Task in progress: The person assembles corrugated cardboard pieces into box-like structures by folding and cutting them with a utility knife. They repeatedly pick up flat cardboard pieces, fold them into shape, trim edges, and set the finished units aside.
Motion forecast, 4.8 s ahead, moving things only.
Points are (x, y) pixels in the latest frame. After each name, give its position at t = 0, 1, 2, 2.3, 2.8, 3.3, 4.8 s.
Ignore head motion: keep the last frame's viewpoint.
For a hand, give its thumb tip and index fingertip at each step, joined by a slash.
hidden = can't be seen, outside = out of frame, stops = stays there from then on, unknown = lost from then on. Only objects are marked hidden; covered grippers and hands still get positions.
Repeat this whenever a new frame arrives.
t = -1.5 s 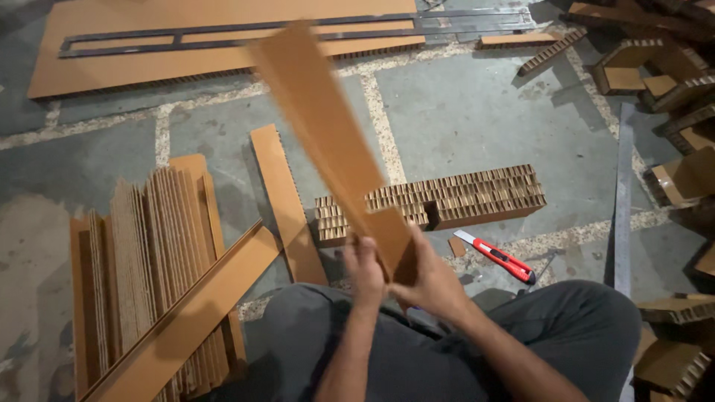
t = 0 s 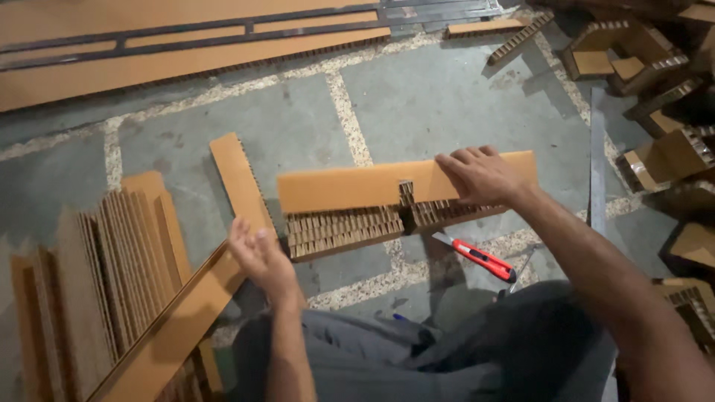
notched cardboard angle piece: (404, 183) (402, 199) stops
honeycomb cardboard block: (402, 221) (416, 201) (410, 204) (410, 205) (406, 205) (413, 209) (412, 211)
left hand: (262, 234)/(243, 223) (358, 255)/(354, 198) (362, 247)/(357, 193) (363, 248)/(358, 194) (367, 246)/(352, 194) (296, 206)/(271, 190) (295, 212)/(285, 203)
right hand: (448, 209)/(437, 156) (450, 236)/(435, 181) (438, 228)/(427, 181) (441, 227)/(428, 182) (437, 221)/(429, 173) (489, 167)/(510, 154) (493, 168)/(508, 145)

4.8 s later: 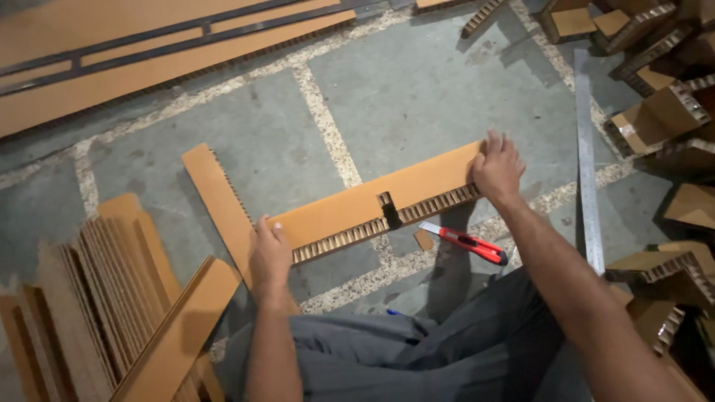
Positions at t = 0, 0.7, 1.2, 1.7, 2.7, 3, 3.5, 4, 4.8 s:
honeycomb cardboard block: (385, 220) (388, 221) (392, 221) (391, 222) (391, 222) (389, 223) (380, 219) (377, 210) (374, 208)
left hand: (275, 224)/(264, 214) (279, 226)/(262, 214) (357, 251)/(348, 199) (359, 252)/(350, 200) (360, 253)/(350, 201) (359, 249)/(352, 199) (334, 228)/(344, 209) (337, 240)/(346, 220) (264, 221)/(254, 215)
right hand: (475, 155)/(488, 130) (417, 224)/(399, 175) (418, 227)/(400, 177) (421, 230)/(400, 177) (419, 233)/(401, 178) (419, 227)/(401, 177) (412, 211)/(398, 185) (406, 223)/(396, 201) (422, 194)/(426, 190)

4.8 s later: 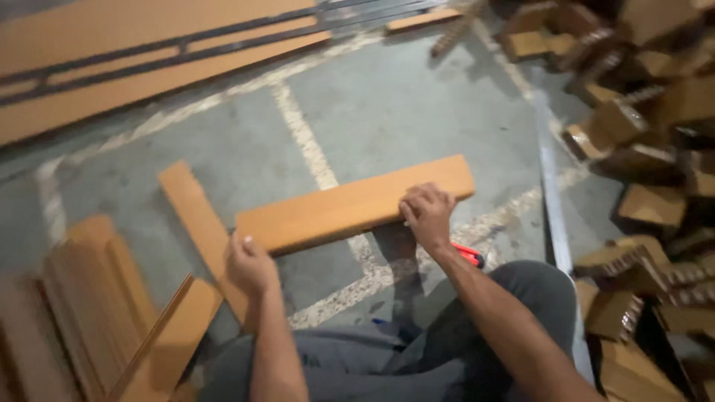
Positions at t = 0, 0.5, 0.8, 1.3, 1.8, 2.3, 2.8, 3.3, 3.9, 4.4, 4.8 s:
notched cardboard angle piece: (355, 205) (352, 209) (358, 210) (367, 213) (367, 212) (362, 214) (363, 213) (357, 218) (351, 210) (352, 189) (348, 194)
honeycomb cardboard block: (357, 221) (354, 226) (361, 226) (371, 228) (371, 228) (367, 229) (364, 225) (358, 228) (354, 222) stops
left hand: (248, 237)/(238, 232) (254, 244)/(236, 247) (263, 247)/(237, 249) (262, 246)/(240, 247) (261, 244)/(243, 247) (257, 251)/(239, 256) (356, 227)/(328, 195) (369, 243)/(344, 194) (362, 234)/(337, 188) (348, 201)/(333, 172) (350, 198)/(334, 176)
right hand: (403, 206)/(408, 202) (450, 187)/(470, 179) (452, 188)/(469, 182) (453, 191)/(476, 181) (449, 193)/(474, 178) (372, 243)/(358, 191) (377, 238)/(368, 191) (374, 240)/(362, 188) (373, 229)/(369, 183) (434, 186)/(446, 152) (426, 190)/(434, 151)

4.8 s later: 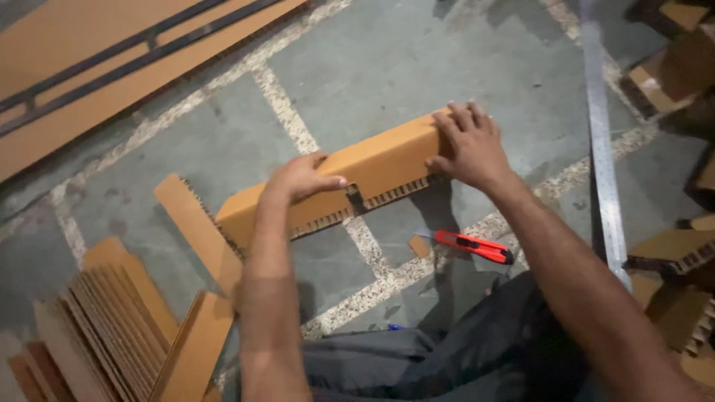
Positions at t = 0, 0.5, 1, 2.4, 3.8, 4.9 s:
notched cardboard angle piece: (341, 179) (349, 169) (354, 167) (354, 169) (354, 209) (365, 209)
honeycomb cardboard block: (352, 204) (354, 200) (358, 199) (358, 199) (359, 226) (370, 234)
left hand: (343, 185)/(326, 157) (343, 183)/(327, 155) (346, 184)/(328, 153) (338, 189)/(333, 155) (357, 239)/(334, 196) (250, 264)/(224, 272)
right hand: (430, 165)/(437, 117) (404, 180)/(399, 158) (351, 227)/(354, 197) (347, 215)/(350, 200) (414, 192)/(417, 191) (469, 171)/(477, 158)

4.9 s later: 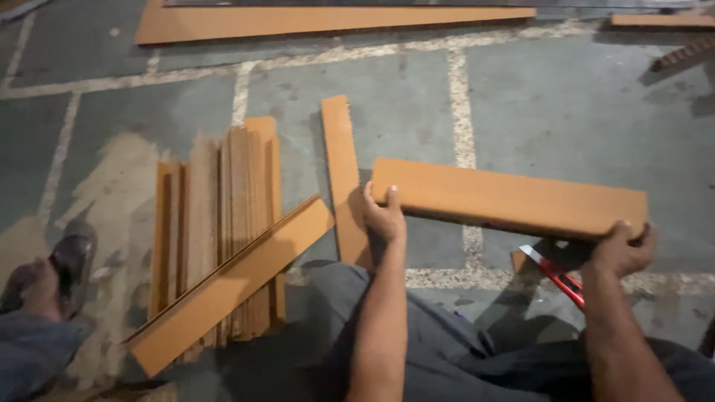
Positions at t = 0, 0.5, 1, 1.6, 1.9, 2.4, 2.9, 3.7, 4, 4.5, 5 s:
notched cardboard angle piece: (508, 199) (550, 209) (615, 151) (449, 236) (473, 211) (644, 148) (544, 185) (525, 171) (437, 200) (475, 187) (485, 207)
honeycomb cardboard block: (506, 218) (545, 232) (607, 177) (610, 140) (610, 140) (651, 49) outside stops
pen-marked cardboard angle piece: (232, 285) (232, 285) (232, 285) (232, 285) (232, 285) (239, 290) (243, 281) (433, 170) (477, 188) (499, 179) (503, 190)
plain cardboard angle piece: hidden hidden hidden hidden hidden hidden hidden (289, 243) (289, 243) (293, 235) (346, 217)
left hand: (391, 186)/(368, 181) (480, 196)/(444, 185) (514, 145)/(469, 130) (337, 161)/(334, 155) (346, 161)/(338, 159) (306, 248)/(282, 222) (290, 254)/(274, 232) (425, 166)/(412, 156) (490, 193)/(485, 168) (364, 212)/(359, 215) (404, 198)/(405, 198)

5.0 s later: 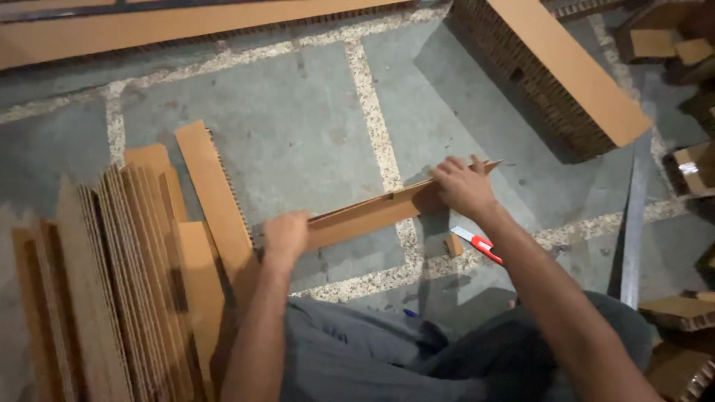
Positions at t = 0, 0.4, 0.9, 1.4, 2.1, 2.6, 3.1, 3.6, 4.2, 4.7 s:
notched cardboard angle piece: (385, 210) (396, 199) (397, 196) (390, 195) (390, 199) (391, 199) (392, 199) (390, 193) (411, 177) (384, 198)
pen-marked cardboard angle piece: (385, 216) (393, 207) (392, 203) (396, 197) (400, 199) (401, 198) (395, 201) (396, 192) (438, 182) (380, 205)
red utility knife: (484, 248) (484, 248) (484, 248) (484, 248) (484, 248) (484, 248) (484, 248) (484, 248) (508, 232) (406, 210)
left hand: (303, 220)/(305, 220) (306, 212)/(281, 202) (289, 206)/(279, 200) (281, 196)/(278, 203) (280, 201)/(277, 209) (281, 202)/(277, 209) (298, 187)/(298, 200) (381, 190)/(377, 183) (377, 181)/(374, 173) (372, 198)/(370, 194)
right hand: (446, 188)/(438, 176) (487, 180)/(494, 167) (476, 175)/(495, 162) (503, 163)/(505, 156) (506, 160)/(504, 155) (510, 163)/(508, 158) (513, 163)/(507, 159) (509, 159)/(499, 160) (491, 228)/(495, 225) (411, 228)/(417, 215)

